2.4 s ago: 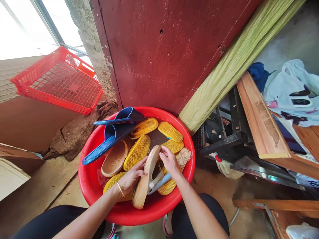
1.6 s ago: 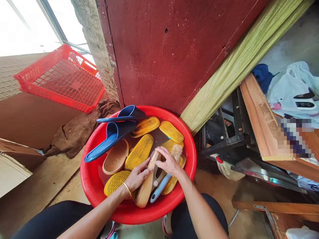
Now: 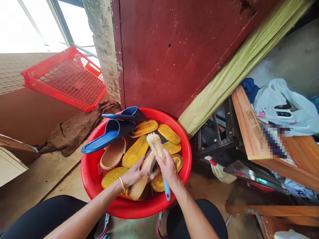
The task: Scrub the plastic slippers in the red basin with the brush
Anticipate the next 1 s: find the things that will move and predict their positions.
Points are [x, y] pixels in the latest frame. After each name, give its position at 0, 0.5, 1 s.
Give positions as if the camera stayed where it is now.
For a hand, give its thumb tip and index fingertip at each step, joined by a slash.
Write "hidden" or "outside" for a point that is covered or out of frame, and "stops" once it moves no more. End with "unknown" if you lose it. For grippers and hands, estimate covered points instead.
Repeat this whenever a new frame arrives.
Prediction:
scrub brush with blue handle: [161, 163] [147, 166] [160, 155]
right hand: [158, 160]/[160, 150] [156, 165]/[152, 158] [160, 162]/[155, 156]

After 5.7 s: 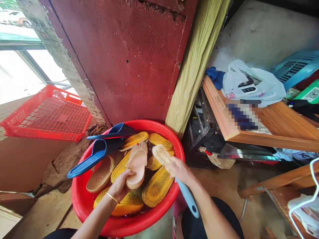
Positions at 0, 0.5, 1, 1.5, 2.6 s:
beige flip-flop with red ornament: [137, 166] [138, 168] [140, 158] [140, 175] [139, 156]
scrub brush with blue handle: [174, 176] [170, 174] [171, 166] [154, 160] [144, 186]
left hand: [136, 173]/[137, 171] [136, 177]/[140, 170] [137, 176]/[132, 160] [136, 185]/[136, 172] [136, 176]/[137, 167]
right hand: [167, 165]/[165, 166] [165, 162]/[163, 155] [170, 155]/[169, 149] [157, 160]/[153, 155] [144, 165]/[138, 163]

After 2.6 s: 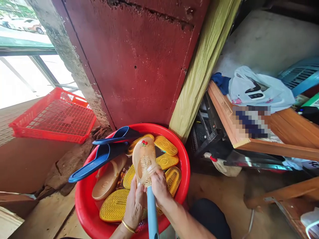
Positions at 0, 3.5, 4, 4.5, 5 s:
beige flip-flop with red ornament: [144, 161] [128, 188] [140, 187] [138, 191] [134, 191]
scrub brush with blue handle: [149, 193] hidden [155, 173] [148, 176] [162, 184]
left hand: [142, 182]/[142, 172] [124, 172]/[121, 156] [142, 182]/[140, 160] [135, 187]/[139, 167] [127, 189]/[135, 167]

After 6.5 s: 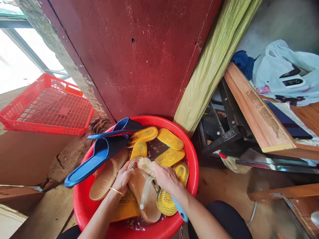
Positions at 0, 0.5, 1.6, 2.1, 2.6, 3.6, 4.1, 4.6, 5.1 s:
beige flip-flop with red ornament: [145, 192] [145, 191] hidden [139, 187] [138, 189] [136, 192] [135, 194] [132, 195] [136, 198]
scrub brush with blue handle: [160, 183] [166, 178] [181, 231] [149, 222] [152, 227] [144, 205] [149, 208] [162, 217] [178, 229]
right hand: [158, 171]/[153, 163] [160, 164]/[156, 157] [173, 216]/[176, 228] [144, 209]/[147, 195] outside/[156, 215] [144, 214]/[140, 205] [145, 209]/[143, 211] unknown

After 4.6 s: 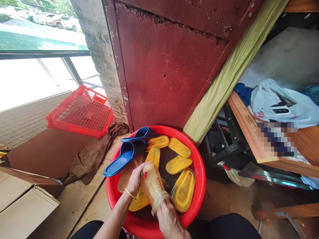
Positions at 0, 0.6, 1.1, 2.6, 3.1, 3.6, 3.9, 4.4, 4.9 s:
beige flip-flop with red ornament: [154, 187] [156, 191] [158, 190] [157, 194] [159, 192] [164, 188] [167, 187] stops
scrub brush with blue handle: [175, 210] [189, 220] [186, 186] [166, 196] [179, 208] [181, 179] [179, 171] [173, 172] [174, 173]
left hand: [146, 164]/[151, 164] [146, 167]/[149, 166] [151, 163]/[150, 164] [146, 161]/[148, 164] [150, 160]/[150, 163] [158, 167]/[158, 166] [162, 167]/[160, 162] stops

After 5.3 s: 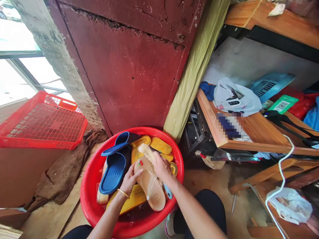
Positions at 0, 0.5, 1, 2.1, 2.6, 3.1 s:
beige flip-flop with red ornament: [150, 184] [143, 161] [113, 169] [104, 173] stops
scrub brush with blue handle: [156, 167] [180, 172] [179, 172] [178, 173] [178, 174] [151, 184]
small yellow slipper: [136, 156] [136, 156] [136, 156] [141, 164] [140, 165] hidden
left hand: [143, 169]/[141, 164] [142, 164]/[134, 152] [112, 160]/[110, 161] [146, 177]/[143, 166] [146, 172]/[144, 164] unknown
right hand: [155, 160]/[152, 157] [175, 165]/[174, 162] [174, 164]/[175, 166] [175, 166]/[174, 165] [174, 167]/[173, 164] [152, 179]/[149, 170]

